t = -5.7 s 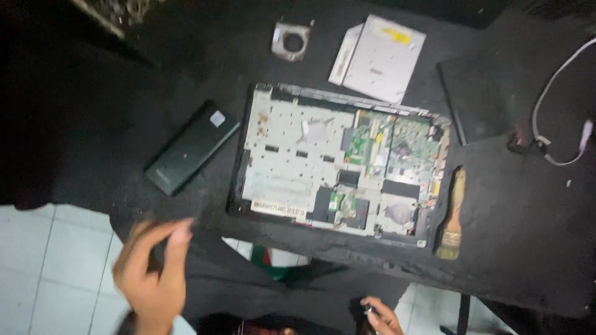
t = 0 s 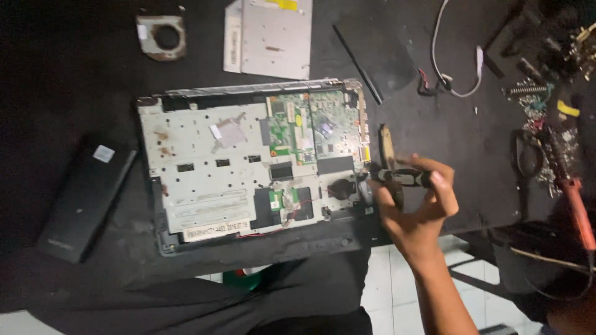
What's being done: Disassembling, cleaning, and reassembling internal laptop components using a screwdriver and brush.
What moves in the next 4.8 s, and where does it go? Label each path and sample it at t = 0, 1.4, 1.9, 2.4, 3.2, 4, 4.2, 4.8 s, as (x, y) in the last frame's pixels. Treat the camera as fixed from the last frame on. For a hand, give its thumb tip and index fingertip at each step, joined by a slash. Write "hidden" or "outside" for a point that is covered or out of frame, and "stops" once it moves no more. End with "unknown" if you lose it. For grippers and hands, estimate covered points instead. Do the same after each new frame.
black and white screwdriver: (399, 176) (405, 167) (408, 171) (455, 193) (435, 256) (321, 276) (322, 274) (310, 248)
right hand: (380, 177)/(435, 172) (375, 176)/(442, 153) (382, 175)/(457, 159) (419, 195)/(514, 183) (392, 269)/(482, 244) (308, 292)/(333, 263) (309, 290)/(336, 263) (288, 245)/(342, 247)

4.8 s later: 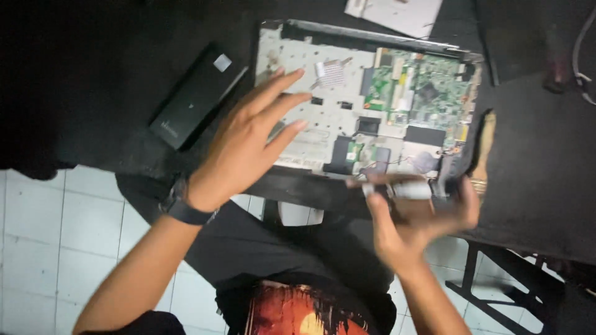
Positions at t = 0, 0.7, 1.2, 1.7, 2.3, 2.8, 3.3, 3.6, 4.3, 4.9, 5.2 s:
black and white screwdriver: (402, 189) (351, 152) (316, 182) (326, 170) (322, 173) (323, 177) (327, 179) (410, 167) (498, 220) (360, 252) (362, 250)
left hand: (307, 127)/(316, 98) (301, 159)/(302, 116) (296, 162)/(301, 115) (298, 161)/(302, 116) (298, 163)/(301, 118) (297, 163)/(299, 119) (298, 163)/(301, 118) (300, 161)/(308, 129) (415, 192)/(415, 190) outside outside
right hand: (371, 187)/(452, 187) (325, 162)/(369, 138) (301, 180)/(298, 186) (304, 178)/(312, 167) (300, 186)/(318, 170) (303, 184)/(318, 177) (305, 184)/(327, 181) (373, 167)/(459, 167) (473, 214)/outside (365, 261)/(368, 234) (363, 264)/(369, 228)

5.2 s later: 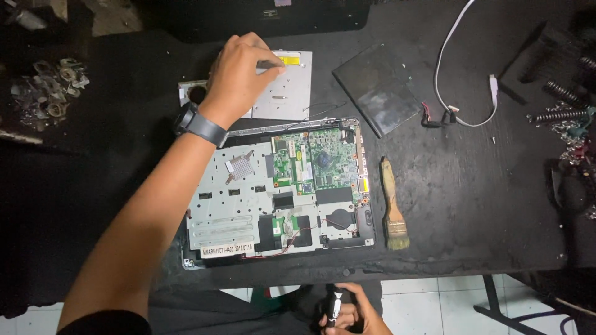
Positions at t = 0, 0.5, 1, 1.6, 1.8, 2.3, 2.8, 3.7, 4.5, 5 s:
black and white screwdriver: (334, 308) (331, 309) (333, 311) (456, 209) (434, 199) (414, 194) stops
wooden-handled paintbrush: (392, 205) (392, 205) (392, 205) (392, 205) (392, 205) (391, 198) (393, 198) (308, 302) (321, 273) (303, 295)
black laptop speaker assembly with red wire: (186, 242) (186, 242) (186, 242) (186, 242) (186, 242) (185, 234) (187, 233) (239, 289) (263, 281) (245, 274)
left hand: (282, 68)/(282, 67) (282, 69)/(283, 66) (251, 86)/(254, 82) (181, 233)/(173, 213) (181, 225)/(171, 212) (186, 218)/(175, 206) (184, 210)/(174, 213) (197, 271)/(198, 275) (209, 258)/(218, 255) (189, 258)/(200, 257)
right hand: (329, 327)/(335, 283) (326, 326)/(332, 284) (329, 321)/(333, 286) (438, 229)/(476, 198) (421, 210)/(448, 179) (388, 206)/(411, 209) (391, 203)/(410, 212) (298, 310)/(306, 300) (321, 273)/(324, 265) (299, 298)/(301, 288)

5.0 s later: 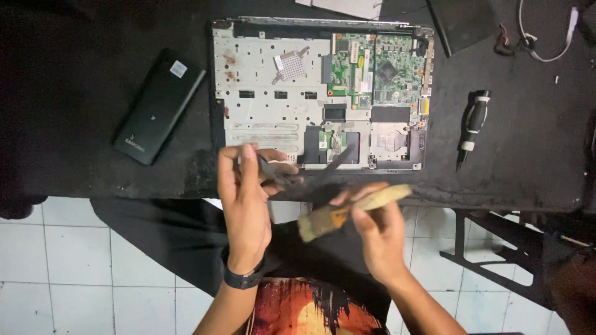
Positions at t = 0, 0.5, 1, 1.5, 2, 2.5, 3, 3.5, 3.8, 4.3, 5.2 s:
wooden-handled paintbrush: (354, 210) (362, 195) (358, 167) (369, 187) (384, 164) (422, 178) (412, 175) (450, 248) (413, 229) (529, 238) (515, 196)
black laptop speaker assembly with red wire: (300, 182) (298, 170) (292, 154) (301, 173) (310, 152) (233, 194) (232, 186) (312, 193) (363, 175) (356, 149) (355, 168)
left hand: (249, 153)/(258, 155) (300, 176)/(296, 150) (302, 175)/(289, 156) (315, 181)/(289, 167) (312, 180)/(288, 162) (229, 196)/(226, 177) (213, 179)/(211, 158) (244, 189)/(264, 187) (345, 208)/(347, 202) (331, 178)/(333, 198) (349, 199)/(335, 209)
right hand: (360, 209)/(359, 201) (352, 201)/(359, 182) (334, 184)/(335, 183) (341, 177)/(343, 164) (385, 166)/(392, 150) (411, 185)/(417, 162) (404, 179)/(405, 166) (426, 241)/(415, 227) (404, 201)/(388, 186) (510, 262)/(463, 192) (493, 188)/(496, 176)

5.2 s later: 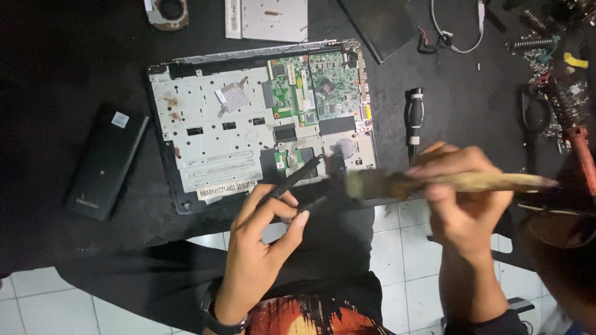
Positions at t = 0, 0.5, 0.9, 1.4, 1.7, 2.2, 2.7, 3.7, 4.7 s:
black and white screwdriver: (414, 121) (414, 121) (414, 121) (414, 121) (414, 121) (414, 121) (414, 121) (414, 121) (354, 186)
wooden-handled paintbrush: (447, 183) (412, 193) (390, 202) (448, 179) (436, 162) (446, 167) (390, 211) (452, 115) (431, 124)
black laptop speaker assembly with red wire: (305, 184) (306, 185) (309, 180) (313, 181) (314, 186) (315, 185) (315, 174) (321, 142) (297, 147)
left hand: (303, 216)/(292, 227) (307, 217)/(297, 226) (308, 213)/(298, 218) (304, 215)/(293, 222) (309, 218)/(298, 223) (309, 218)/(297, 226) (306, 212)/(293, 219) (304, 148)/(296, 144) (260, 170)/(260, 146)
right hand: (426, 180)/(429, 167) (391, 198)/(393, 178) (366, 207)/(371, 200) (437, 174)/(431, 168) (410, 163)/(415, 155) (413, 161)/(418, 153) (375, 218)/(372, 206) (421, 113)/(463, 114) (336, 177)/(351, 164)

